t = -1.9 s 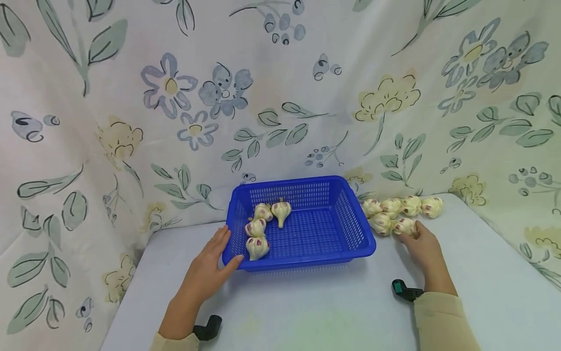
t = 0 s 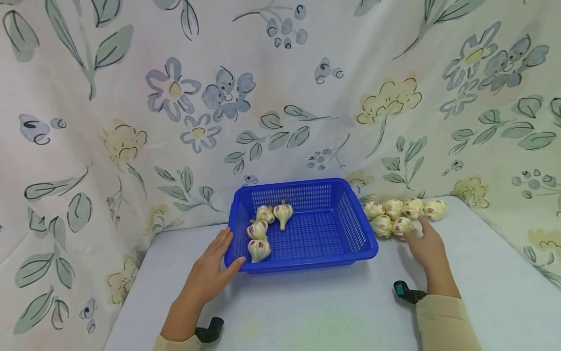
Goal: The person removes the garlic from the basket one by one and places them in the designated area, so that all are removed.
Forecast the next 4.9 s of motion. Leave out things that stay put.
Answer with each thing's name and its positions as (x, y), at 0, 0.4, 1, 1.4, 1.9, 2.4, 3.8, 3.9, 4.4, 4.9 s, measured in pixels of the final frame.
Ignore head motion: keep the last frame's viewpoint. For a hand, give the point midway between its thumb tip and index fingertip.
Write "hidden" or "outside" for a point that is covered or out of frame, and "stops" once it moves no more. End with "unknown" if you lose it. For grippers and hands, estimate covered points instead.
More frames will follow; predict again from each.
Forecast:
right hand: (417, 223) (406, 207) (318, 214) (275, 225) (248, 245) (250, 249) (257, 252) (257, 251) (253, 248) (254, 244)

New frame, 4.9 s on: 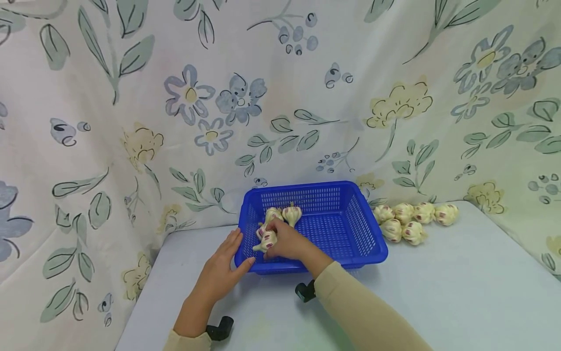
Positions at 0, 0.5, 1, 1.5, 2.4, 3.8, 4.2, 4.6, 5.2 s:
white garlic bulb with purple marks: (267, 240) (268, 230) (272, 221) (277, 215) (387, 201) (441, 232) (437, 231) stops
right hand: (263, 245) (263, 233) (266, 220) (273, 215) (385, 201) (446, 228) stops

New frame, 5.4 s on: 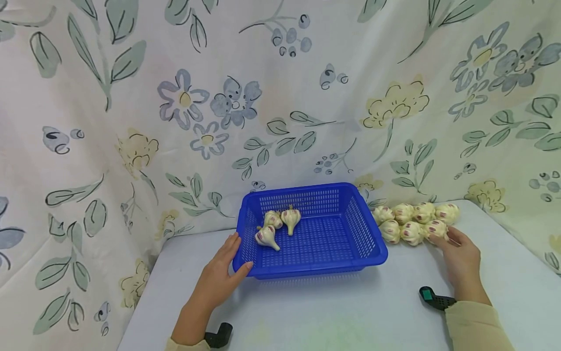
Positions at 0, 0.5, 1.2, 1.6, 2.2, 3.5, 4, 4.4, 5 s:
white garlic bulb with purple marks: (266, 236) (266, 236) (266, 236) (266, 236) (266, 236) (261, 242) (261, 247) stops

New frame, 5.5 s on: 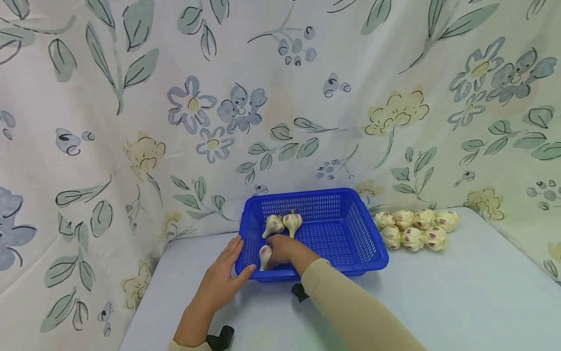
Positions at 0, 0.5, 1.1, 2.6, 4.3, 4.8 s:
white garlic bulb with purple marks: (265, 254) (265, 249) (269, 228) (272, 218) (468, 237) (458, 239)
right hand: (265, 257) (265, 252) (264, 232) (267, 217) (471, 235) (466, 231)

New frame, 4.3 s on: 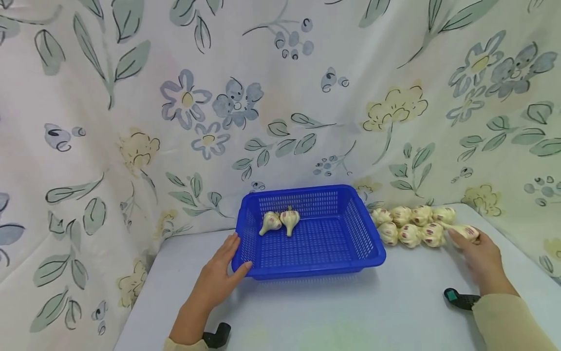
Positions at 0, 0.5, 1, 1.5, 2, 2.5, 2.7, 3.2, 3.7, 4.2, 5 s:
white garlic bulb with purple marks: (465, 233) (456, 235) stops

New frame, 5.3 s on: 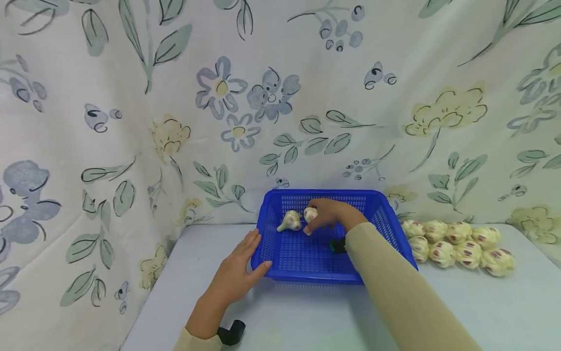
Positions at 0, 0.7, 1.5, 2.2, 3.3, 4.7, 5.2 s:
white garlic bulb with purple marks: (310, 215) (369, 199) (456, 248) (440, 272) stops
right hand: (306, 222) (363, 194) (455, 248) (438, 272) (436, 270) (294, 197) (290, 217)

